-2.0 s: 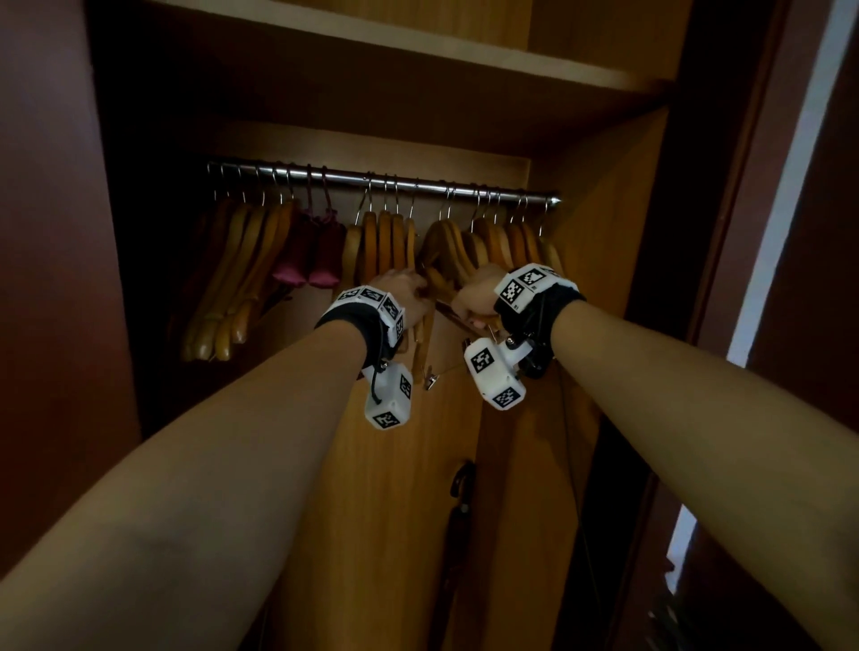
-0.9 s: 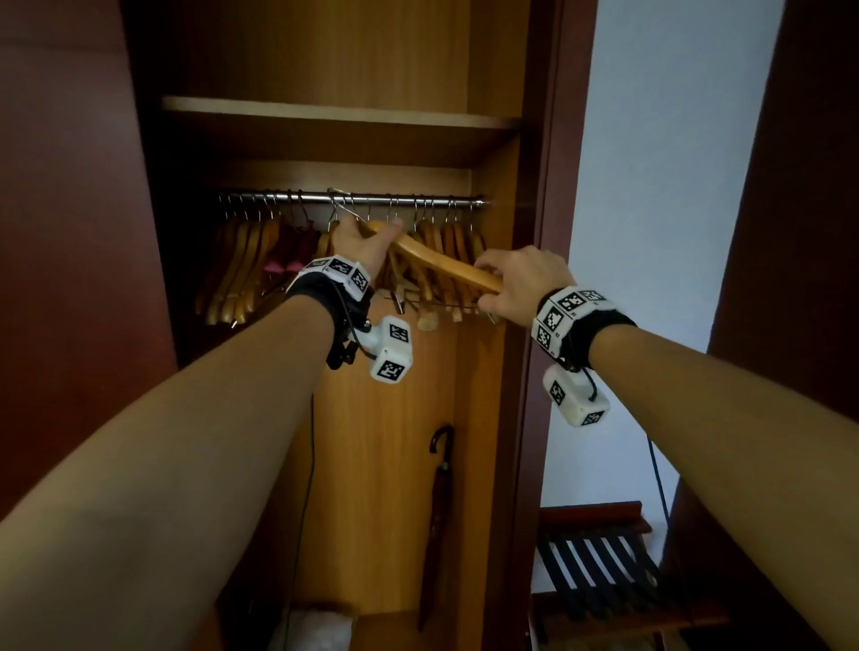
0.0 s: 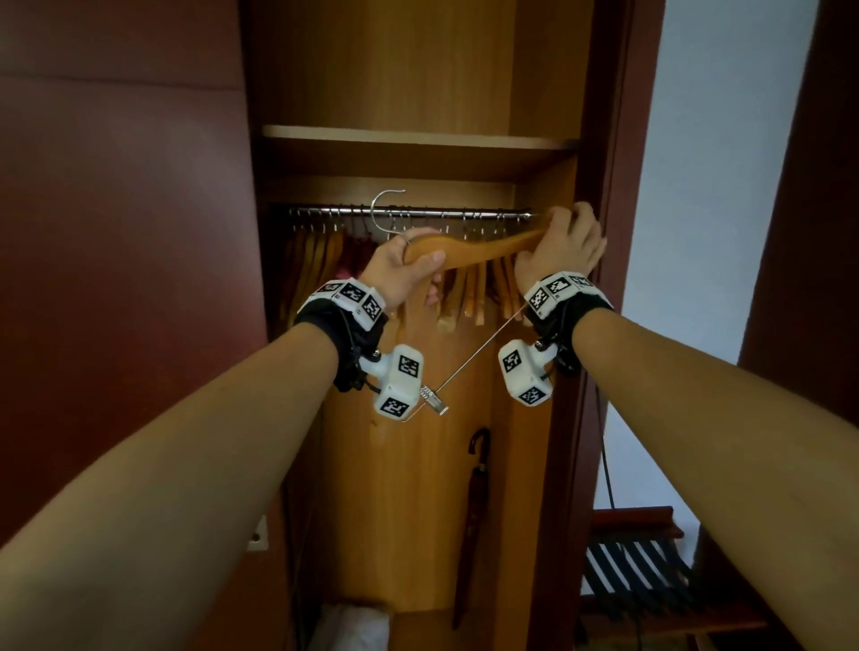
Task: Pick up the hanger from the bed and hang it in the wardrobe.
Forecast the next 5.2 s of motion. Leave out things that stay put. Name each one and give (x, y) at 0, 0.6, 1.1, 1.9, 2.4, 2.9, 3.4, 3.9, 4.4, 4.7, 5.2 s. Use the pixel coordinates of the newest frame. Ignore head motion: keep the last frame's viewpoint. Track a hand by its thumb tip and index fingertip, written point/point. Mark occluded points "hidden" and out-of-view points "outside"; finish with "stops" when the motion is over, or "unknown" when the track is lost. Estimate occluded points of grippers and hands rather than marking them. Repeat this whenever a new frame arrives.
wooden hanger with metal clips: (432, 252) (345, 226) (364, 241) (444, 233) (457, 230) (453, 235) (441, 242) (430, 252) stops
left hand: (441, 260)/(437, 238) (331, 228)/(326, 214) (354, 218)/(353, 209) (392, 253)/(397, 246) (428, 256)/(430, 253) (440, 270)/(440, 261) (441, 283)/(438, 273) (425, 284)/(424, 278) (419, 281)/(417, 274) (400, 276)/(410, 272) (407, 265)/(405, 248)
right hand: (533, 260)/(546, 220) (366, 346)/(405, 272) (385, 326)/(400, 299) (435, 290)/(434, 293) (455, 270)/(460, 265) (447, 265)/(445, 268) (436, 267)/(435, 274) (429, 279)/(430, 287) (418, 269)/(426, 257) (403, 279)/(418, 277) (406, 274)/(414, 268)

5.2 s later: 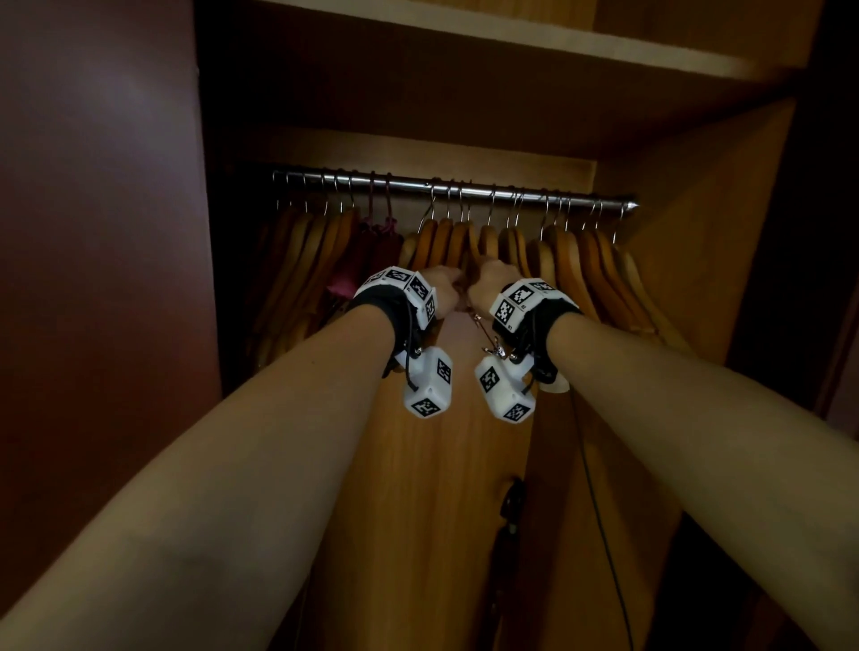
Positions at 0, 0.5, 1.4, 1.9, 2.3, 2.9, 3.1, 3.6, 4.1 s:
thin wooden hanger with crossbar: (474, 251) (480, 269) (621, 254) (600, 266) (595, 265) (463, 117) (413, 133) (478, 212) (590, 235)
left hand: (471, 274)/(461, 245) (464, 295)/(469, 289) (555, 365)/(539, 336) (665, 340)/(485, 206) (726, 335)/(668, 276) (490, 145)/(501, 121) (414, 156)/(413, 152) (471, 174)/(451, 195) (452, 277)/(465, 278)
right hand: (467, 289)/(475, 278) (500, 298)/(498, 304) (738, 336)/(692, 296) outside outside (572, 425)/(590, 319) (508, 570)/(546, 327) (601, 372)/(573, 393) (625, 338)/(598, 326)

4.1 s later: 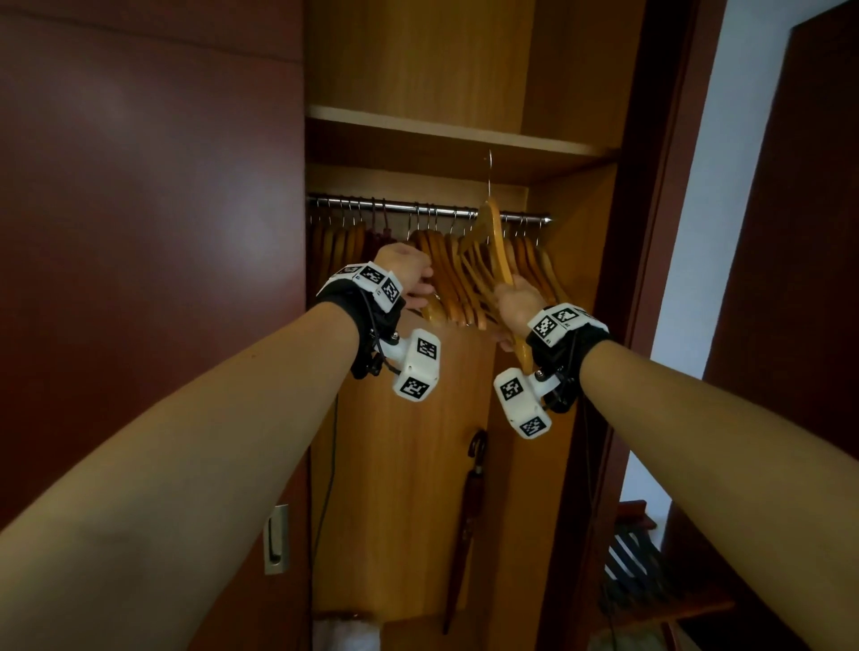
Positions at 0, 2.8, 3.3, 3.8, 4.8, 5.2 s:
wide-shouldered wooden suit hanger: hidden (412, 261) (417, 281) (421, 293) (475, 287) (451, 272)
left hand: (426, 260)/(432, 260) (416, 275)/(411, 272) unknown
right hand: (499, 285)/(494, 284) (427, 275)/(420, 274) (426, 276)/(423, 281) (436, 287)/(437, 300) (479, 342)/(467, 322) (495, 368)/(487, 331)

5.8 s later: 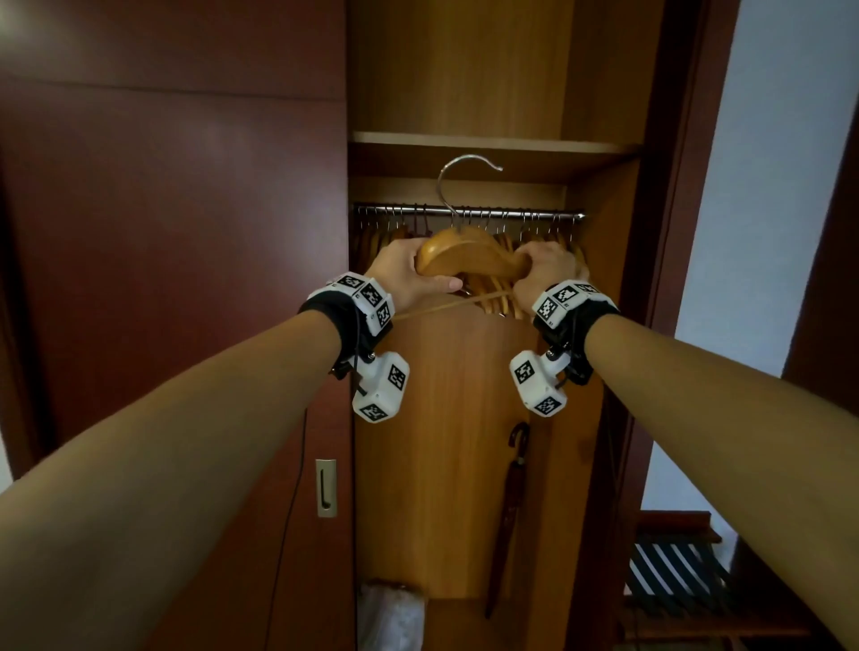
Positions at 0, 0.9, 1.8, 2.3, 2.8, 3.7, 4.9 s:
wide-shouldered wooden suit hanger: (464, 252) (460, 252) (471, 252) (459, 249) (442, 250) (441, 255) hidden
left hand: (459, 282)/(448, 266) (469, 243)/(470, 246) (464, 260)/(459, 256) (439, 255)/(434, 244) (428, 263)/(429, 251) (449, 267)/(430, 269) (440, 247)/(438, 257)
right hand: (525, 293)/(514, 259) (461, 322)/(469, 293) (456, 281)/(465, 273) (438, 267)/(447, 273) (427, 269)/(432, 275) (428, 284)/(433, 285) (446, 271)/(443, 267)

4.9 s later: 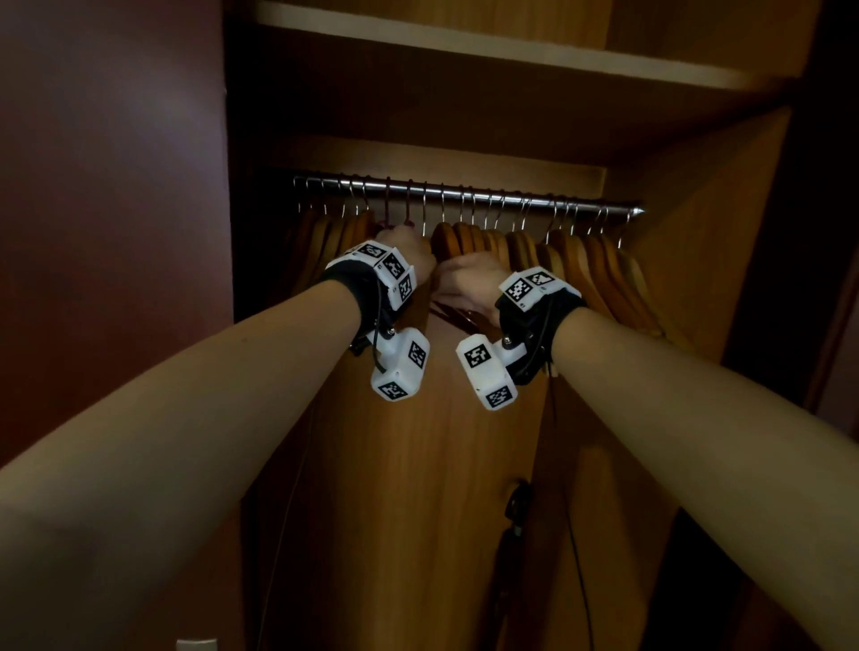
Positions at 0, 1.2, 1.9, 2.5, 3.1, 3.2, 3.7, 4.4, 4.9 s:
left hand: (424, 250)/(421, 265) (618, 319)/(616, 296) (603, 323)/(600, 294) (591, 322)/(578, 297) (566, 319)/(560, 294) (571, 317)/(561, 297) (530, 340)/(549, 303) (519, 337)/(525, 294) (485, 330)/(497, 314)
right hand: (434, 291)/(429, 284) (637, 318)/(635, 297) (612, 344)/(619, 313) (593, 348)/(602, 315) (614, 356)/(609, 306) (601, 329)/(594, 299) (598, 348)/(581, 321) (574, 354)/(582, 317) (546, 307)/(537, 287)

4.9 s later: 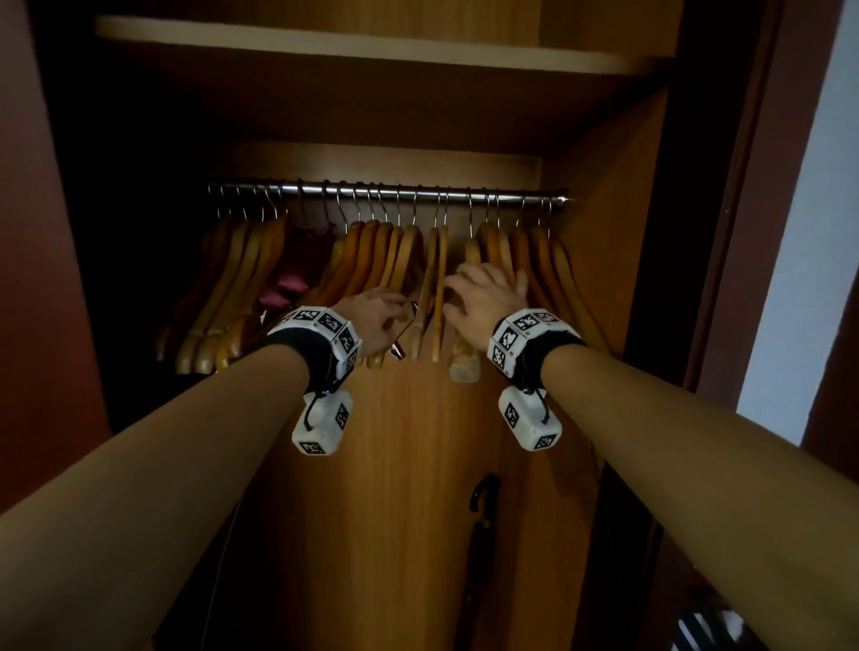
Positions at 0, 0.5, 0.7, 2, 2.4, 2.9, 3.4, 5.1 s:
wooden hanger with metal clips: (405, 262) (401, 261) (402, 265) (379, 257) (379, 257) (379, 257) (379, 257) hidden
thin wooden hanger with crossbar: (391, 259) (390, 258) (387, 259) (356, 257) (356, 257) (356, 257) (356, 257) hidden
left hand: (392, 328)/(409, 310) (368, 329)/(383, 313) (364, 328)/(384, 299) (329, 326)/(352, 305) (322, 325)/(333, 285) (317, 318)/(329, 288) (307, 324)/(338, 314) (233, 303)/(211, 271)
right hand: (446, 303)/(444, 282) (385, 314)/(387, 317) (405, 314)/(406, 308) (380, 305)/(388, 288) (347, 328)/(339, 294) (345, 327)/(348, 319) (350, 311)/(352, 303) (251, 319)/(257, 294)

